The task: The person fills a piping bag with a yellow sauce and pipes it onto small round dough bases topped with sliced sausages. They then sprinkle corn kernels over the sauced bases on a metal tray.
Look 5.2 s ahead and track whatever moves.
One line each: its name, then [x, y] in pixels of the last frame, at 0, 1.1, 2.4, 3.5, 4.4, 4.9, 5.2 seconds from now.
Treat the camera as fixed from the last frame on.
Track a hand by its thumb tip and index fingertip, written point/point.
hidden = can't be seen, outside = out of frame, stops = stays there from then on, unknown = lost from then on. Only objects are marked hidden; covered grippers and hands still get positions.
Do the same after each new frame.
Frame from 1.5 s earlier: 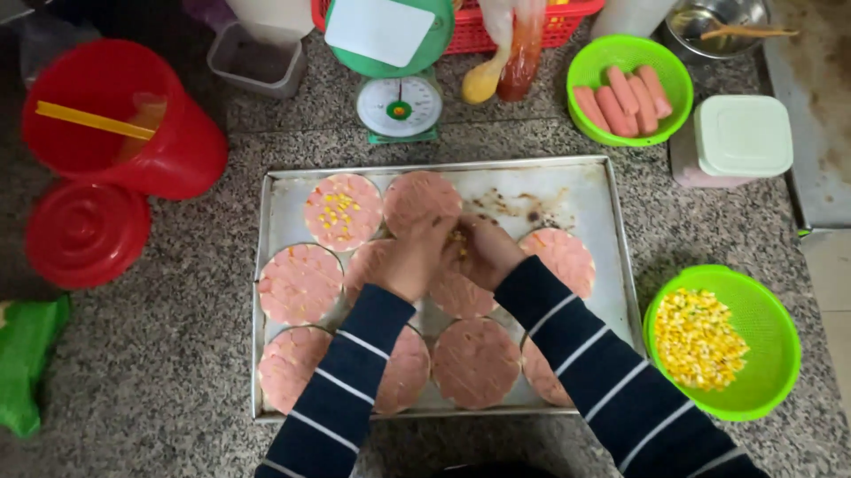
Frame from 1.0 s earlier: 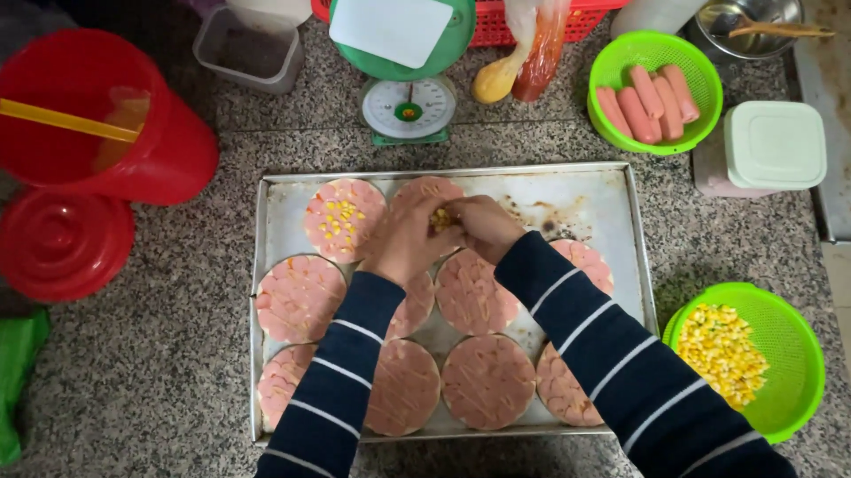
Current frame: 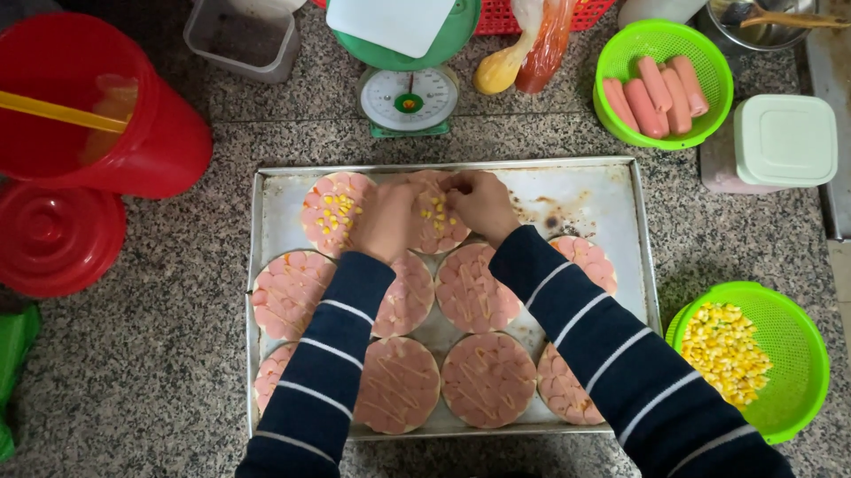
handful of yellow corn kernels: hidden hidden hidden hidden [722, 326] [597, 339] [429, 326]
left hand: [426, 189]/[428, 197] [412, 221]/[419, 211] [398, 227]/[406, 223] [652, 380]/[635, 326] [695, 386]/[662, 334] [631, 386]/[626, 352] [431, 349]/[420, 309]
right hand: [447, 196]/[441, 186] [444, 207]/[437, 197] [463, 204]/[449, 196] [704, 320]/[708, 325] [724, 309]/[705, 322] [582, 303]/[570, 315] [412, 299]/[416, 298]

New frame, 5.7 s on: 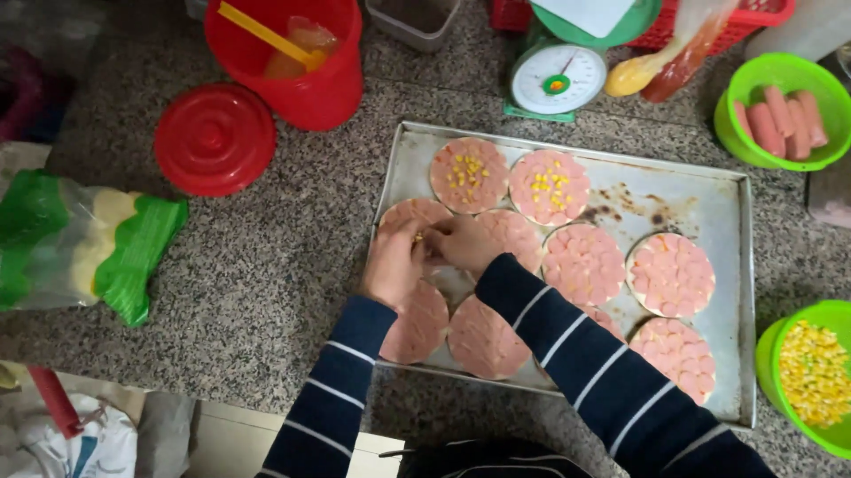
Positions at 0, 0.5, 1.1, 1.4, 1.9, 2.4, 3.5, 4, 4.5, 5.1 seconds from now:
left hand: [424, 241]/[429, 229] [423, 219]/[429, 212] [416, 224]/[421, 230] [403, 236]/[409, 231] [419, 206]/[424, 207] [412, 230]/[417, 219] [401, 250]/[407, 242] [435, 322]/[433, 292] [412, 237]/[414, 230] [565, 305]/[572, 289]
right hand: [420, 235]/[420, 235] [431, 223]/[422, 217] [434, 244]/[425, 234] [442, 232]/[433, 224] [436, 226]/[429, 217] [423, 225]/[426, 227] [447, 255]/[434, 241] [440, 296]/[429, 281] [467, 295]/[460, 287] [638, 330]/[621, 325]

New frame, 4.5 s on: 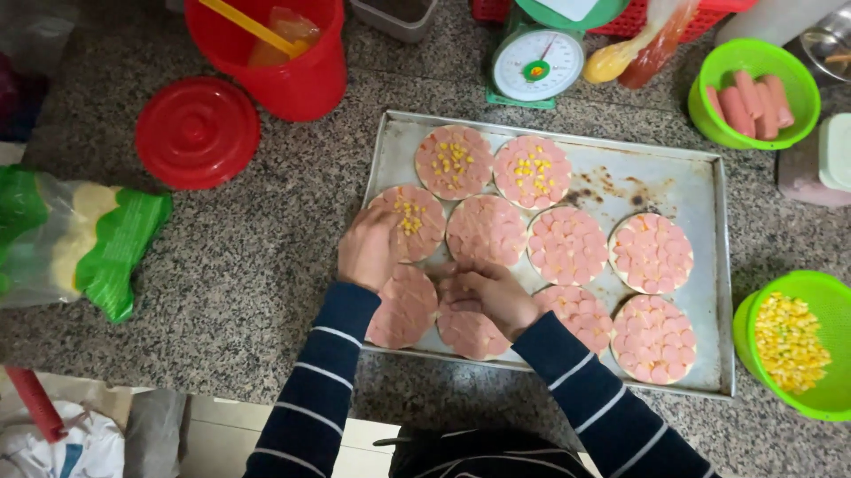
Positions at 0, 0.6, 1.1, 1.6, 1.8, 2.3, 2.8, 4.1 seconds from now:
handful of yellow corn kernels: hidden hidden hidden [757, 319] [781, 312] [792, 339] [578, 271] [484, 230]
left hand: [399, 223]/[400, 218] [550, 284]/[557, 269] [756, 363]/[717, 306] [741, 354]/[709, 300] [750, 357]/[719, 311] [743, 350]/[726, 326] [575, 275]/[576, 254] [484, 216]/[491, 207]
right hand: [455, 278]/[448, 272] [622, 307]/[605, 303] [722, 315]/[725, 288] [744, 303]/[745, 309] [769, 291]/[757, 305] [779, 307]/[765, 312] [563, 236]/[548, 249] [486, 220]/[482, 214]

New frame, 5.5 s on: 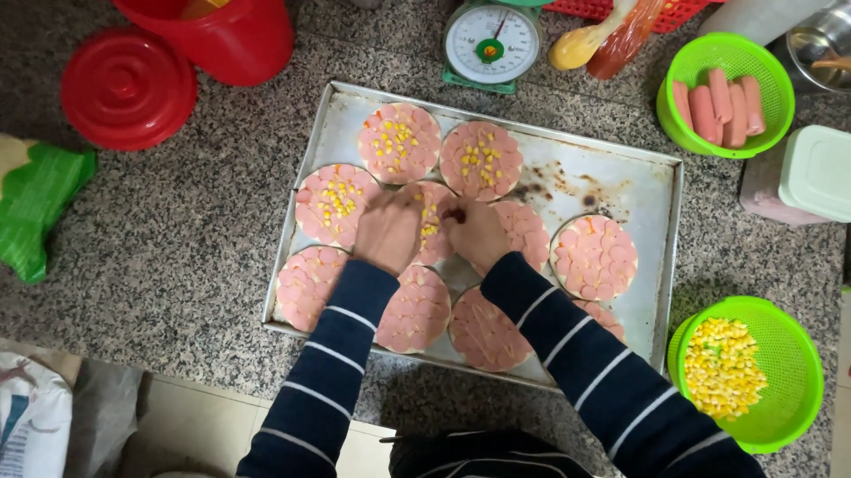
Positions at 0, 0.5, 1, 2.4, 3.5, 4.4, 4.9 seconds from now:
left hand: [417, 219]/[423, 206] [415, 235]/[417, 228] [407, 228]/[406, 200] [413, 232]/[417, 227] [640, 355]/[635, 320] [688, 374]/[665, 322] [660, 366]/[650, 333]
right hand: [444, 217]/[439, 209] [451, 214]/[447, 210] [433, 215]/[428, 206] [459, 269]/[448, 264] [705, 353]/[710, 355] [732, 334]/[715, 329] [717, 334]/[706, 330]

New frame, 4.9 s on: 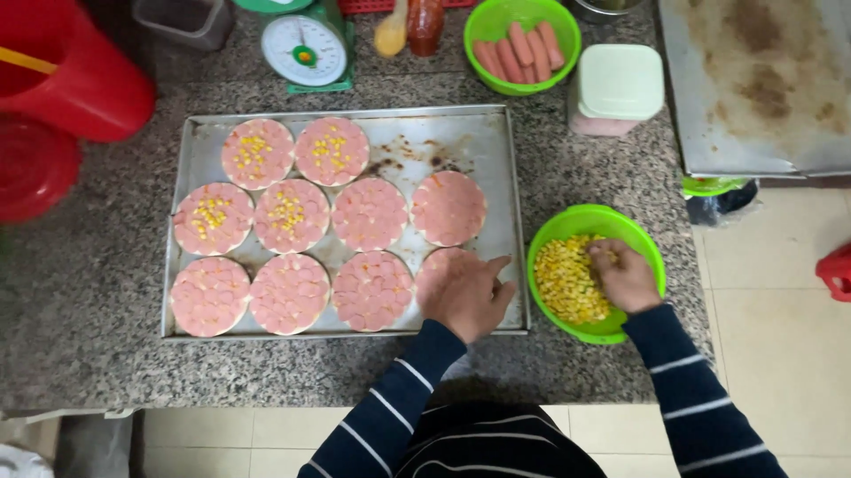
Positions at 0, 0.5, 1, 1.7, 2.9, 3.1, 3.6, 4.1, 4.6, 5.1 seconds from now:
handful of yellow corn kernels: [602, 258] [545, 262] [388, 223] [373, 217] [372, 212] stops
left hand: [510, 283]/[508, 259] [465, 260]/[467, 240] [390, 225]/[388, 204] [367, 212]/[369, 205] [360, 204]/[365, 201] [359, 198]/[367, 194] [357, 210]/[366, 202] [353, 210]/[368, 197] [358, 230]/[368, 224] [353, 231]/[362, 216]
right hand: [592, 249]/[588, 250] [540, 226]/[531, 250] [383, 209]/[382, 217] [388, 205]/[387, 198] [393, 213]/[385, 205] [393, 207]/[386, 200] [394, 211]/[387, 201] [401, 213]/[397, 205] [383, 202]/[388, 201] [388, 227]/[383, 219]

